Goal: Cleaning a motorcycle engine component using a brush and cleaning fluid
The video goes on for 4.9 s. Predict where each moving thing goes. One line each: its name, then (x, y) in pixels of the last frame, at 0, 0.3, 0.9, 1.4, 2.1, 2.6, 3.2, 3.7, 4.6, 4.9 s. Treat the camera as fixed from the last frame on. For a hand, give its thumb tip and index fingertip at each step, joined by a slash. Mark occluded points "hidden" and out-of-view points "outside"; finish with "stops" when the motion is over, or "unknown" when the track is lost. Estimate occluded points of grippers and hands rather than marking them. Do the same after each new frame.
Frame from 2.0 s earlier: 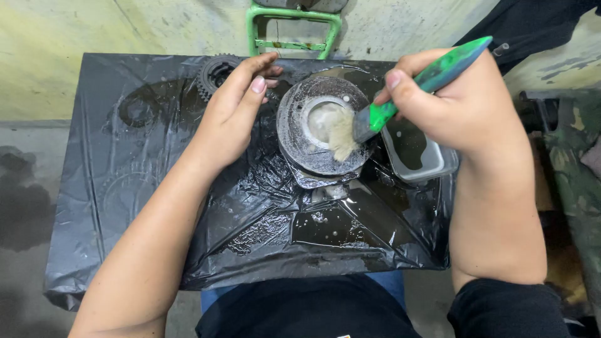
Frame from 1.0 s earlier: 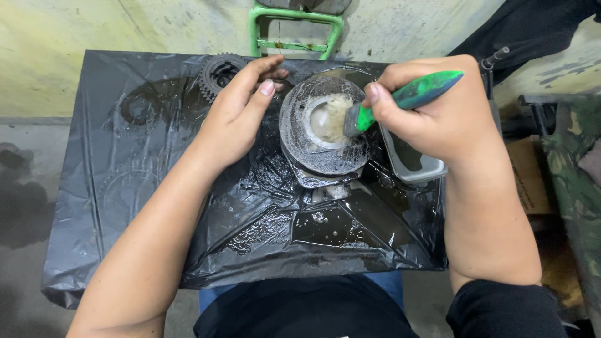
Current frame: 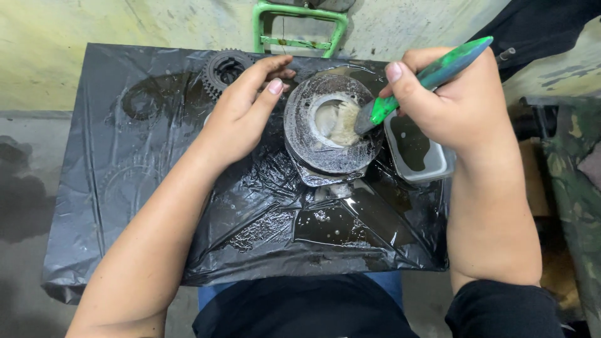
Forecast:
green-handled paintbrush: (406, 92) (419, 82) (404, 103) (409, 115) (457, 112) (446, 69) (386, 73) (389, 65) (385, 118) (395, 115)
right hand: (387, 67)/(398, 106) (403, 59)/(399, 86) (379, 92)/(383, 104) (387, 105)/(393, 119) (428, 91)/(427, 114) (437, 59)/(432, 45) (391, 55)/(390, 59) (398, 37)/(397, 47) (370, 118)/(375, 117) (387, 109)/(386, 112)

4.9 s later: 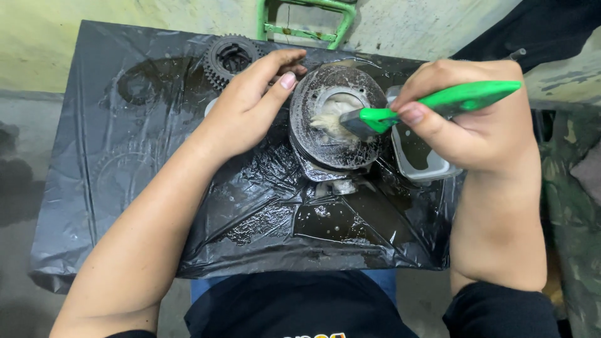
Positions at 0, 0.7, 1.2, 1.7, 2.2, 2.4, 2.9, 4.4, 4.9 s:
green-handled paintbrush: (408, 111) (417, 113) (456, 84) (442, 70) (379, 106) (386, 92) (399, 69) (383, 78) (385, 84)
left hand: (290, 79)/(302, 55) (292, 78)/(302, 55) (292, 78)/(303, 55) (290, 76)/(304, 55) (283, 67)/(304, 45) stops
right hand: (401, 104)/(399, 107) (408, 108)/(406, 112) (449, 71)/(448, 73) (430, 48)/(439, 63) (376, 115)/(367, 102) (382, 89)/(373, 88) (397, 64)/(393, 67) (382, 68)/(384, 80) (382, 75)/(390, 90)

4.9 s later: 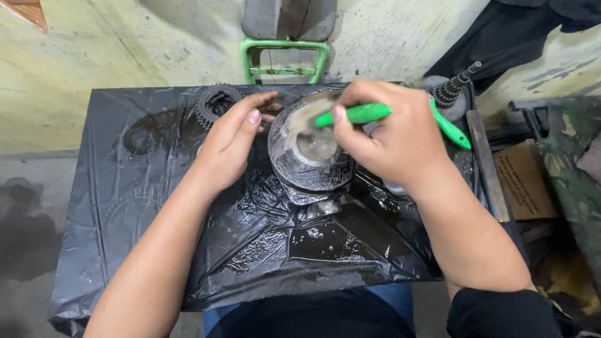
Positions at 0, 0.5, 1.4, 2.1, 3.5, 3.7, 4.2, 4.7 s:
green-handled paintbrush: (338, 117) (352, 112) (345, 161) (389, 120) (387, 129) (355, 118) (321, 127) (338, 126)
left hand: (258, 113)/(275, 95) (258, 114)/(275, 97) (259, 113)/(277, 97) (259, 114)/(277, 98) (261, 115)/(278, 98) (261, 114)/(279, 98) (232, 100)/(251, 81) (236, 103)/(261, 89)
right hand: (333, 110)/(344, 121) (351, 98)/(368, 115) (337, 160)/(340, 165) (389, 118)/(382, 116) (380, 130)/(371, 121) (351, 125)/(340, 109) (317, 142)/(306, 120) (334, 130)/(325, 120)

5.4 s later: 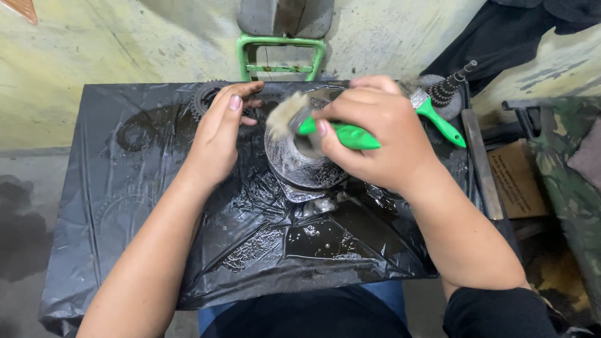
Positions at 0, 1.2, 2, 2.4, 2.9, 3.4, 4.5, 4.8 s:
green-handled paintbrush: (324, 129) (323, 154) (344, 168) (395, 164) (380, 118) (323, 129) (393, 131) (368, 118)
right hand: (316, 127)/(317, 126) (318, 153)/(307, 151) (339, 171)/(328, 171) (391, 165)/(374, 170) (379, 121)/(368, 112) (320, 139)/(310, 119) (393, 125)/(395, 132) (366, 116)/(367, 117)

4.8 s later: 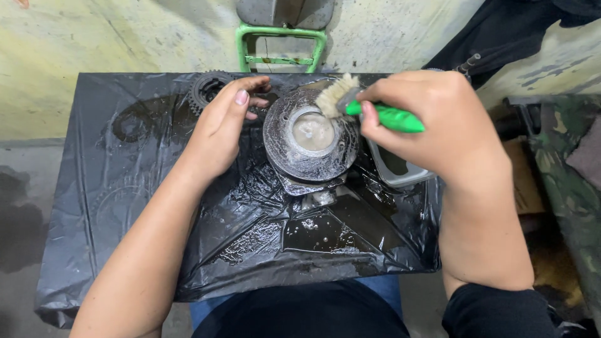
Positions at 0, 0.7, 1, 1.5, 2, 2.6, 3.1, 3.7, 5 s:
green-handled paintbrush: (369, 110) (330, 140) (371, 159) (377, 102) (320, 129) (395, 145) (359, 102) (326, 149) (333, 121)
right hand: (366, 108)/(368, 109) (330, 147)/(316, 138) (371, 162)/(351, 162) (372, 105)/(362, 97) (316, 144)/(302, 121) (392, 147)/(374, 146) (352, 108)/(345, 95) (325, 150)/(308, 146) (332, 117)/(324, 119)

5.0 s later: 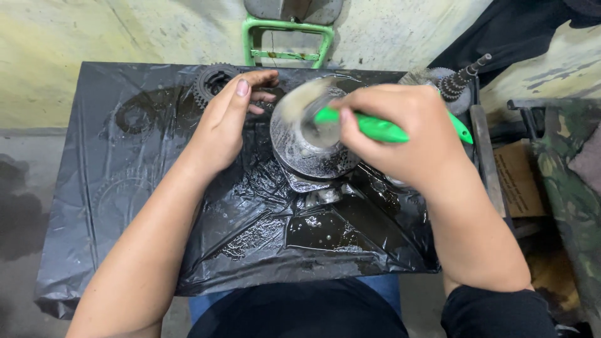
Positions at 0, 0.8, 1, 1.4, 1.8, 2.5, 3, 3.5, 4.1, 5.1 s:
green-handled paintbrush: (344, 117) (344, 110) (337, 118) (338, 123) (346, 108) (339, 112) (339, 110) (343, 110) (337, 143) (350, 116)
right hand: (342, 113)/(334, 115) (341, 106)/(337, 106) (338, 111)/(326, 114) (337, 119)/(325, 119) (343, 106)/(340, 109) (341, 108)/(327, 110) (341, 106)/(328, 111) (343, 108)/(331, 110) (335, 138)/(320, 143) (352, 112)/(335, 112)

